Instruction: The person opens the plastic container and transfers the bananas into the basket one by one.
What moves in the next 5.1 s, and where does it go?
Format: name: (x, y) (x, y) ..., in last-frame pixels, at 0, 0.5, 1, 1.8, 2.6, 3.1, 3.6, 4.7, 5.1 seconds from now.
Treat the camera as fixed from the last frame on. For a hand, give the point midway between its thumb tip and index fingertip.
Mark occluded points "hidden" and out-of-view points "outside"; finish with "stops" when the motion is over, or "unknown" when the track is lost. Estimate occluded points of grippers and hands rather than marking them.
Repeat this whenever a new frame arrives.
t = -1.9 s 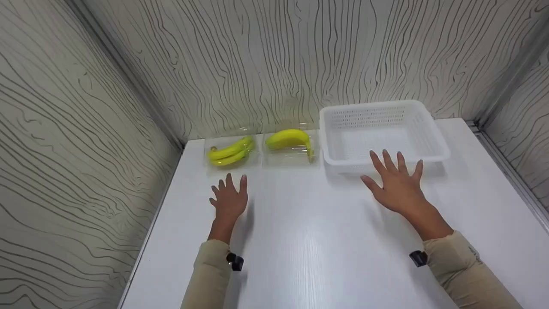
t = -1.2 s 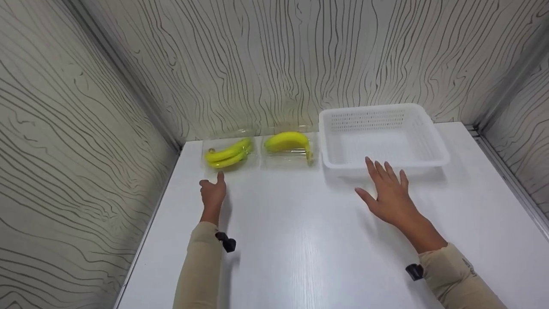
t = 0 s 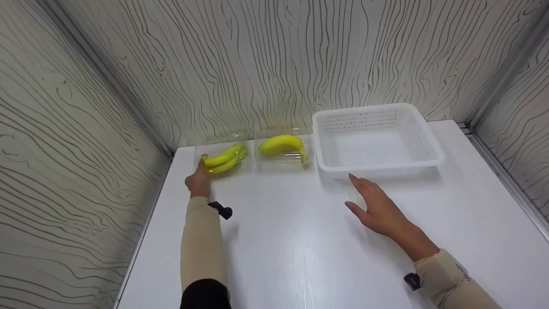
clear plastic clamshell container: (223, 156) (219, 161) (220, 173) (227, 196) (247, 202) (270, 210) (289, 214) (312, 220) (313, 220)
bunch of two yellow bananas: (225, 160) (221, 165) (221, 178) (227, 203) (246, 209) (268, 217) (288, 221) (311, 228) (311, 228)
left hand: (205, 177) (202, 178) (197, 191) (202, 210) (223, 213) (246, 218) (266, 223) (287, 227) (294, 234)
right hand: (354, 197) (328, 199) (294, 205) (270, 200) (278, 197) (304, 205) (325, 210) (351, 217) (351, 217)

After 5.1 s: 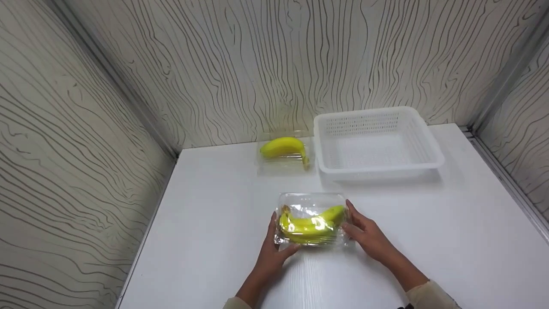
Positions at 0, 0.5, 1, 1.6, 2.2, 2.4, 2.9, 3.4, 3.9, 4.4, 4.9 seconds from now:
right hand: (350, 218) (350, 218) (350, 218) (338, 221) (316, 230) (315, 230) unknown

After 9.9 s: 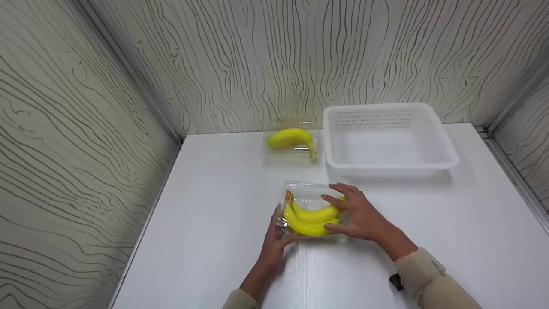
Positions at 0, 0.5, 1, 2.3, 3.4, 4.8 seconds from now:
right hand: (329, 219) (329, 215) (329, 210) (331, 200) (346, 173) (355, 172)

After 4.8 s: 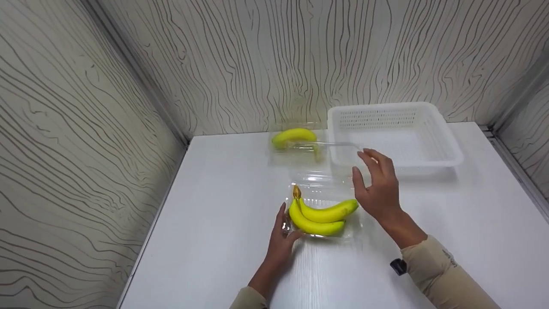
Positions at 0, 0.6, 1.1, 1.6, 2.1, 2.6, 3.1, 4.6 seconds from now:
right hand: (359, 169) (321, 224) (320, 225) (318, 220) stops

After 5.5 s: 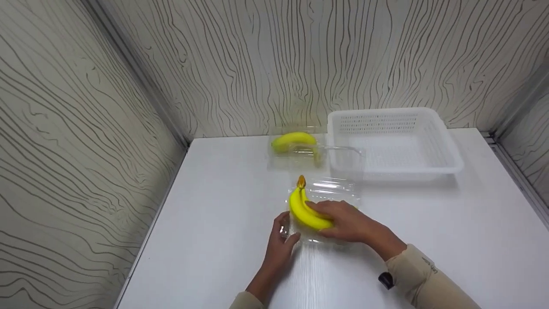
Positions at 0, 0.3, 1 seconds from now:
bunch of two yellow bananas: (314, 215) (315, 205) (346, 183)
right hand: (318, 224) (322, 217) (357, 200)

